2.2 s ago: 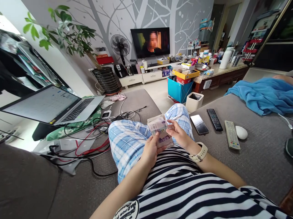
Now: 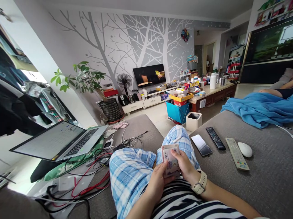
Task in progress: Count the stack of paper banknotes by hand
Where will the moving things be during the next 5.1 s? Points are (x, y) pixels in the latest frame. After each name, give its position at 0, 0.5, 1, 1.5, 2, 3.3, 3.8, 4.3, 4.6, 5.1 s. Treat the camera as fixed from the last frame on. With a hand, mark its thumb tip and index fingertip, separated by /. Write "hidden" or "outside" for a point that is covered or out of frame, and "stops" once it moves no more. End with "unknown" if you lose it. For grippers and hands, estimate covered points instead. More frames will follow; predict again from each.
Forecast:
stack of paper banknotes: (170, 160) (171, 161) (171, 161) (169, 162) (164, 161) (164, 161) (164, 161) (164, 162) (163, 160) (165, 159)
right hand: (171, 150)/(166, 149) (172, 150)/(166, 151) (172, 151)/(165, 151) (170, 152)/(167, 150) (171, 159)/(169, 154) (172, 159)/(169, 156) (172, 160)/(170, 157) (172, 159)/(170, 155) (173, 156)/(170, 151) (173, 153)/(168, 159)

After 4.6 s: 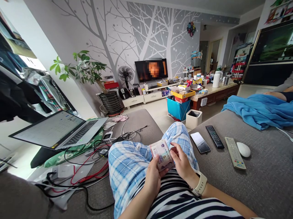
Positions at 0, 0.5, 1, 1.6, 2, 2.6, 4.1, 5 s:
stack of paper banknotes: (162, 155) (164, 154) (167, 152) (162, 154) stops
left hand: (159, 155)/(162, 154) (162, 153)/(165, 152) (164, 151)/(168, 151) (160, 155)/(163, 153) stops
right hand: (172, 152)/(169, 146) (173, 149)/(167, 154) (174, 146)/(168, 147) (170, 151)/(172, 155) (170, 152)/(173, 158) (170, 155)/(169, 156) (172, 153)/(171, 158) (172, 153)/(171, 158)

